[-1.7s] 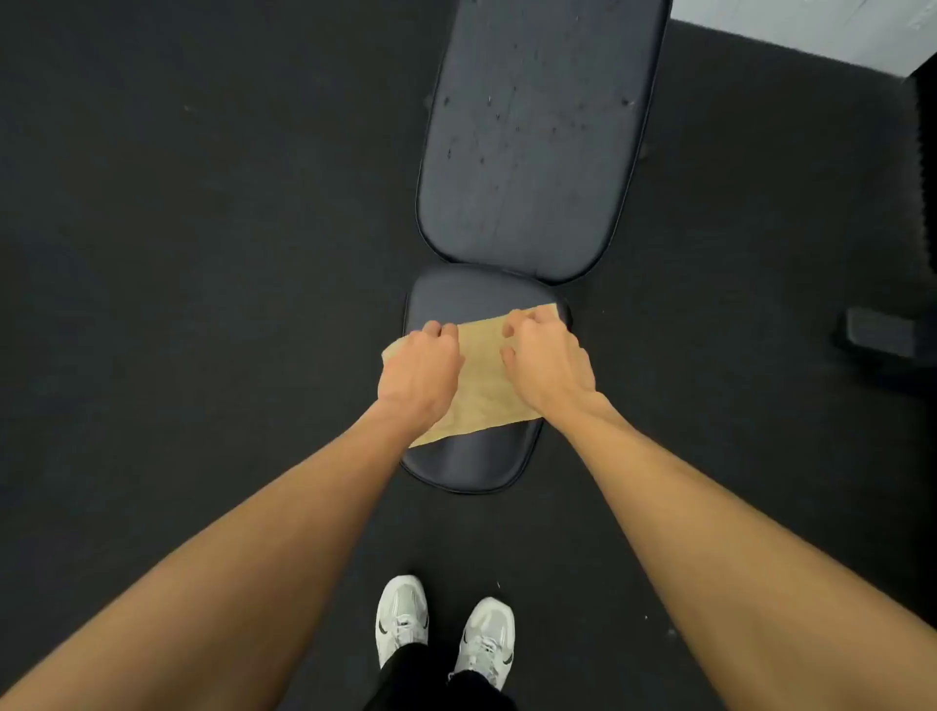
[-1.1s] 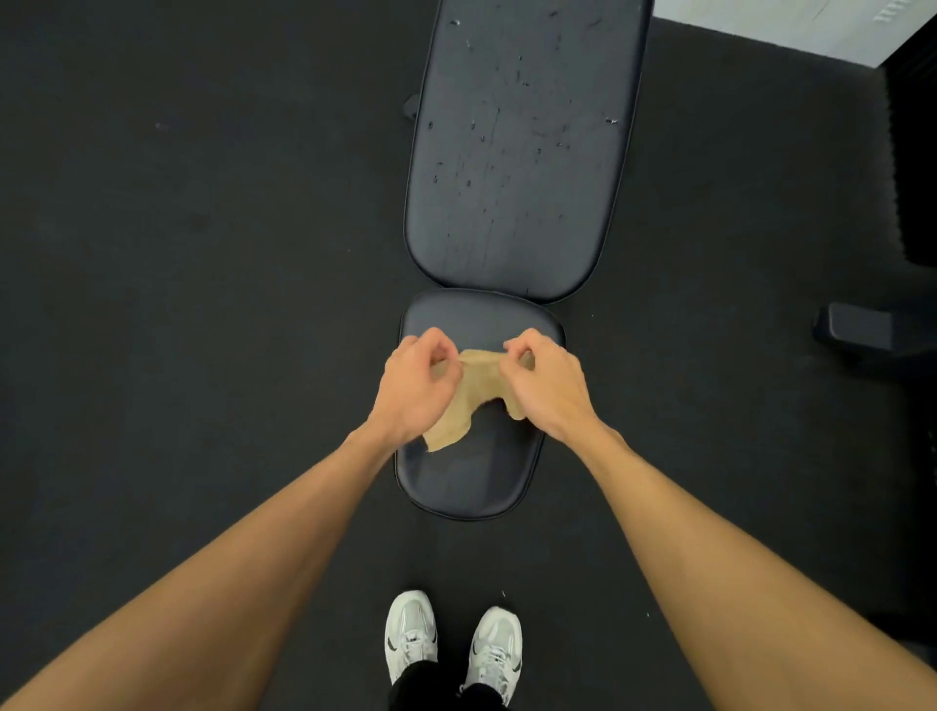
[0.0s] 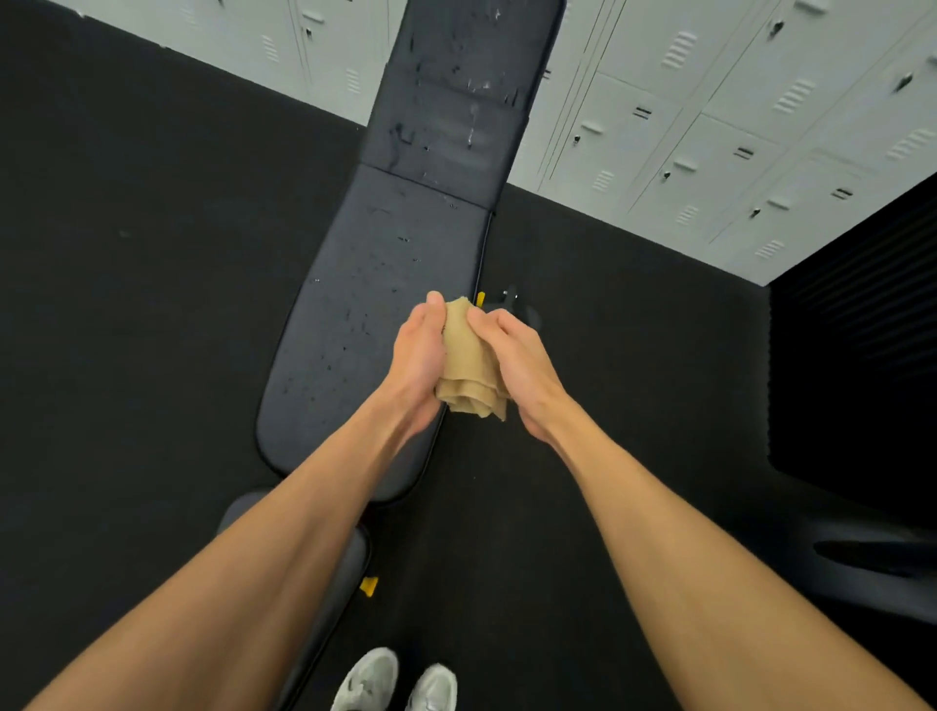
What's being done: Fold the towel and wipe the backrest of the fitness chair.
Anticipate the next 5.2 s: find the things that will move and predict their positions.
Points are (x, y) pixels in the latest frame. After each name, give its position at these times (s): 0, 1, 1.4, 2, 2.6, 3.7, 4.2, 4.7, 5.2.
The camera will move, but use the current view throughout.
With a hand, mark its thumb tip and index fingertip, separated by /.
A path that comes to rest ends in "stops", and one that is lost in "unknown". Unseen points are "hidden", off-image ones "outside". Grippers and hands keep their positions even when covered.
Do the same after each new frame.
tan towel: (467, 359) outside (431, 23) hidden hidden hidden outside outside outside
left hand: (434, 296)/(464, 317) (421, 16)/(432, 11) (392, 74)/(376, 71) (385, 75)/(387, 86) (390, 41)/(404, 68) stops
right hand: (471, 308)/(471, 347) outside (448, 25)/outside (421, 3)/outside outside outside outside outside (431, 25)/outside

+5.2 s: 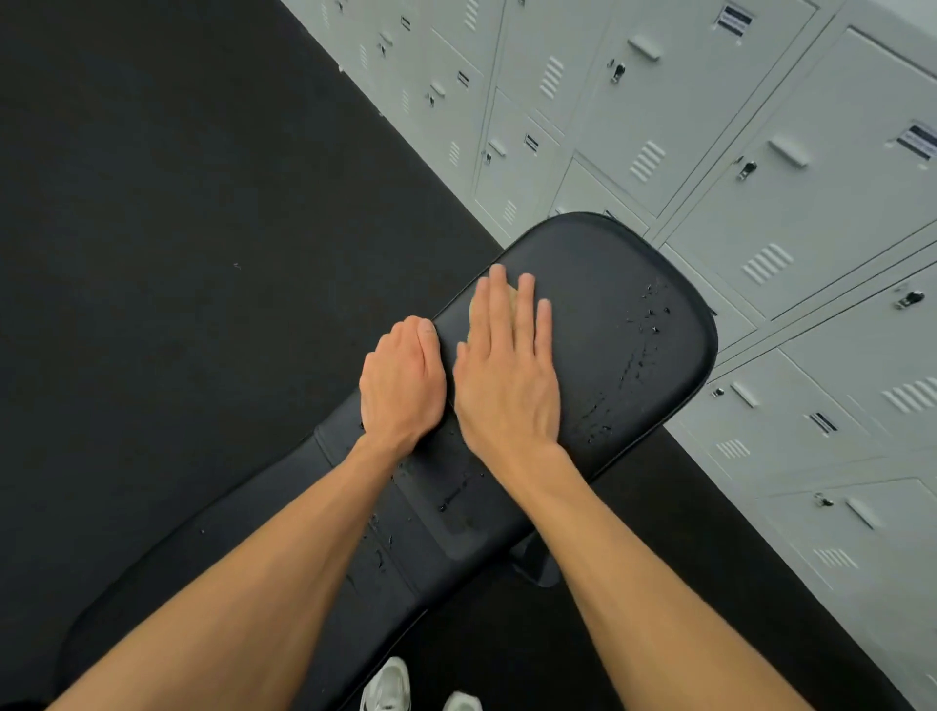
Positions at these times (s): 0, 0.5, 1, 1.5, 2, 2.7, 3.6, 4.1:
tan towel: (507, 305) (607, 248) (632, 252) (656, 256) (686, 288) (666, 398) (586, 470) (640, 325)
left hand: (416, 325)/(423, 357) (440, 294)/(444, 331) (586, 226)/(598, 211) (585, 230)/(593, 210) (585, 233)/(590, 209) (586, 236)/(591, 212) (584, 238)/(591, 212) (436, 315)/(429, 304)
right hand: (467, 338)/(498, 274) (554, 270)/(598, 211) (623, 251)/(658, 250) (644, 247)/(668, 274) (668, 271)/(694, 303) (683, 370)/(679, 406) (582, 439)/(584, 480) (611, 323)/(697, 307)

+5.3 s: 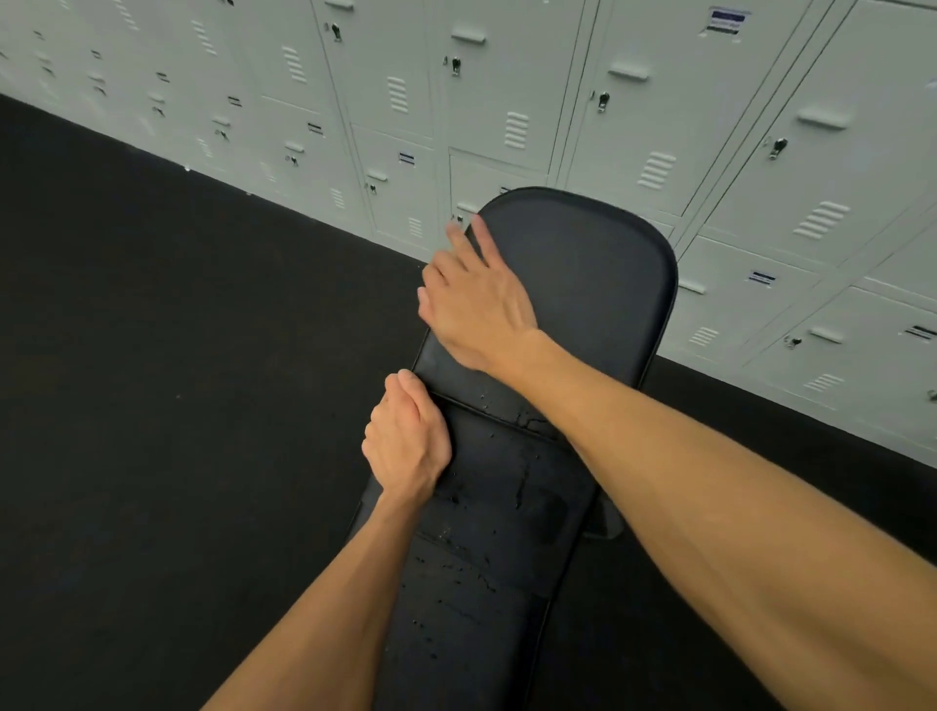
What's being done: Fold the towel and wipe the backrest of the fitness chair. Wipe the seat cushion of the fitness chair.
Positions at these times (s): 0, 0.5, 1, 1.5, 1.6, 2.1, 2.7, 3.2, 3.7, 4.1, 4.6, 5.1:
tan towel: hidden (445, 346) (582, 386) (618, 380) (625, 376) (465, 399) (386, 424) (408, 447) (406, 462) (467, 492) (535, 532) (549, 566)
left hand: (395, 377)/(411, 401) (402, 383)/(415, 406) (419, 401)/(399, 391) (414, 399)/(396, 389) (415, 399)/(397, 389) (366, 384)/(387, 385) (333, 384)/(336, 417) (378, 437)/(393, 442) (406, 471)/(363, 464) (480, 503)/(419, 503) (547, 547)/(491, 538) (559, 607)/(550, 571)
right hand: (426, 290)/(448, 283) (453, 373)/(446, 314) (567, 407)/(616, 351) (606, 378)/(661, 369) (615, 371)/(643, 377) (462, 336)/(442, 369) (388, 358)/(371, 339) (402, 420)/(383, 416) (413, 448)/(370, 407) (494, 489)/(432, 444) (578, 530)/(509, 487) (574, 575)/(558, 571)

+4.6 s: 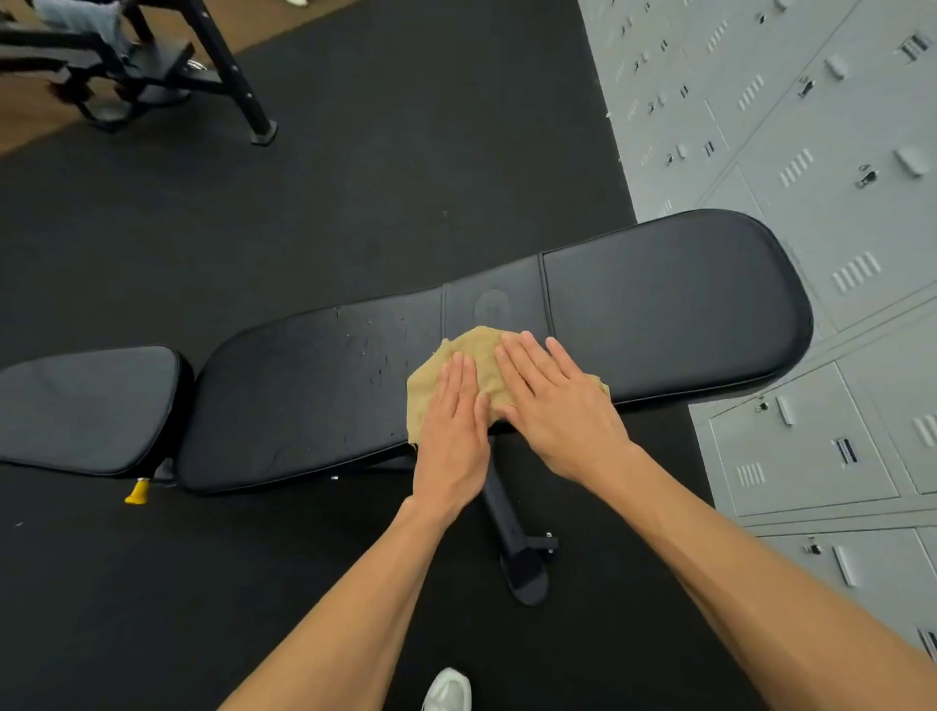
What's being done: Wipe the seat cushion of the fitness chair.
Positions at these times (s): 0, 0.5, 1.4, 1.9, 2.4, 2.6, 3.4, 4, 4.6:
tan towel: (486, 381) (469, 389) (407, 330) (403, 324) (395, 324) (397, 344) (395, 339) (348, 329) (392, 321)
left hand: (480, 399)/(466, 359) (445, 403)/(465, 396) (384, 292)/(377, 284) (431, 311)/(406, 281) (419, 297)/(397, 272) (426, 330)/(402, 298) (416, 317)/(391, 294) (365, 299)/(370, 311) (411, 295)/(416, 301)
right hand: (505, 401)/(507, 346) (472, 406)/(468, 406) (418, 283)/(424, 290) (460, 297)/(458, 289) (448, 290)/(459, 277) (444, 289)/(457, 272) (438, 291)/(454, 273) (438, 294)/(459, 284) (440, 288)/(453, 274)

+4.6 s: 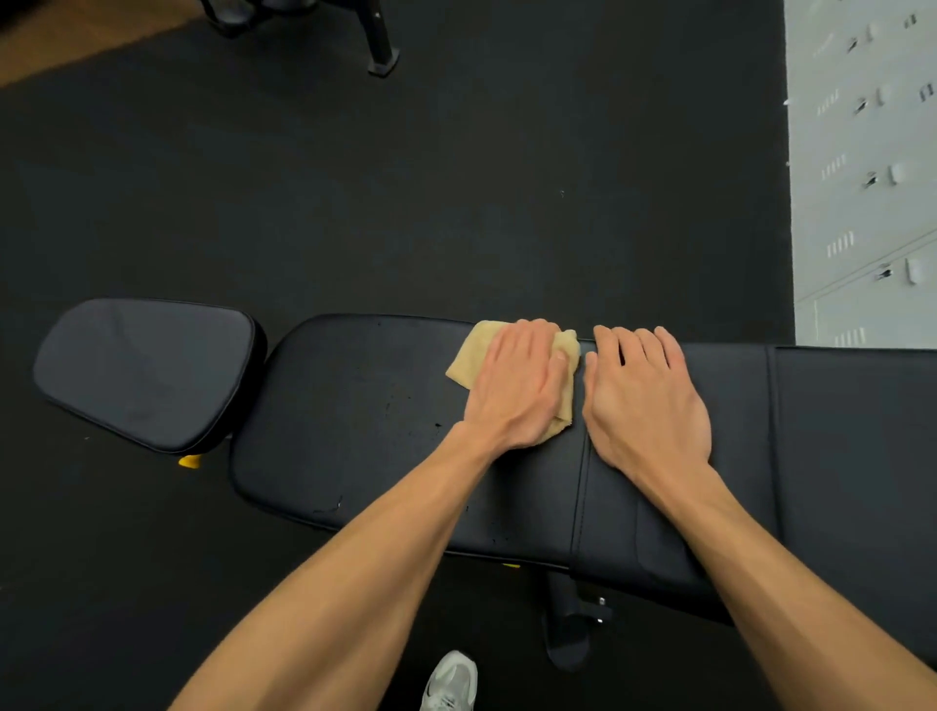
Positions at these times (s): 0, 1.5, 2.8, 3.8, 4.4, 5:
tan towel: (515, 372) (494, 514) (424, 430) (383, 366) (334, 365) (305, 361)
left hand: (551, 349)/(551, 351) (542, 513)/(510, 447) (379, 396)/(384, 358) (325, 398)/(313, 365) (274, 411)/(263, 384) (265, 424)/(253, 393)
right hand: (601, 357)/(616, 333) (581, 481)/(615, 415) (399, 431)/(423, 376) (357, 353)/(385, 309) (312, 366)/(330, 327) (272, 358)/(288, 324)

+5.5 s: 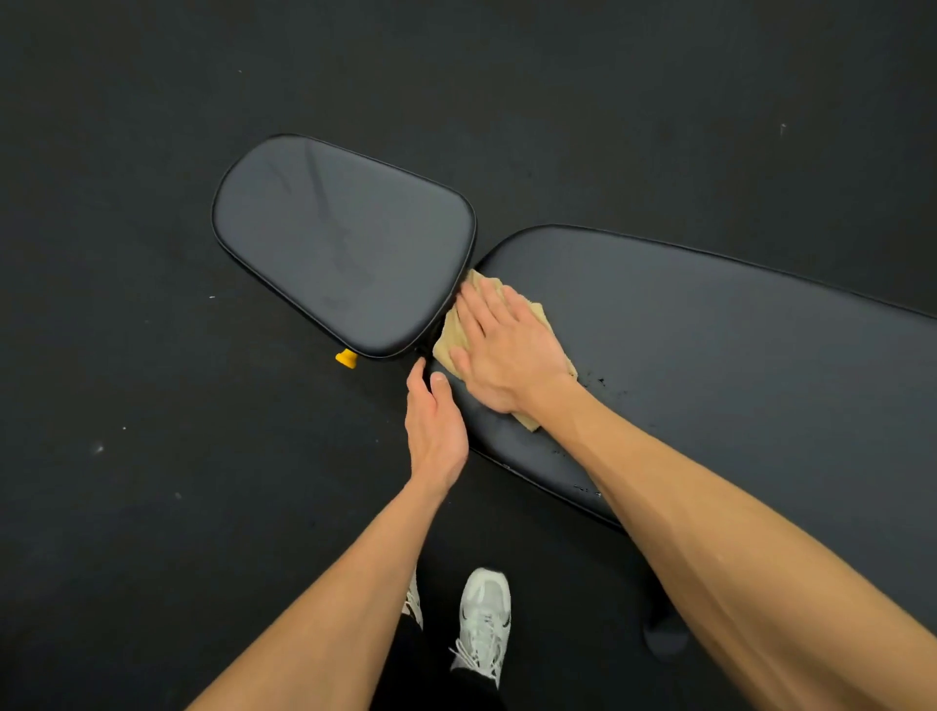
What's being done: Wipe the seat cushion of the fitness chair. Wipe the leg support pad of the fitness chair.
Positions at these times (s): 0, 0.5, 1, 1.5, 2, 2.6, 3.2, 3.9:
tan towel: (501, 343) (596, 413) (521, 377) (614, 432) (633, 480) (528, 429) (417, 325) (687, 49)
left hand: (431, 374)/(418, 356) (455, 379)/(413, 371) (454, 382)/(416, 371) (467, 402)/(417, 383) (440, 437)/(419, 400) (422, 428)/(423, 401) (365, 318)/(408, 329) outside/(719, 79)
right hand: (455, 342)/(465, 289) (563, 418)/(589, 348) (480, 376)/(496, 317) (582, 433)/(617, 364) (574, 504)/(606, 414) (461, 427)/(454, 373) (425, 276)/(403, 279) outside/(706, 31)

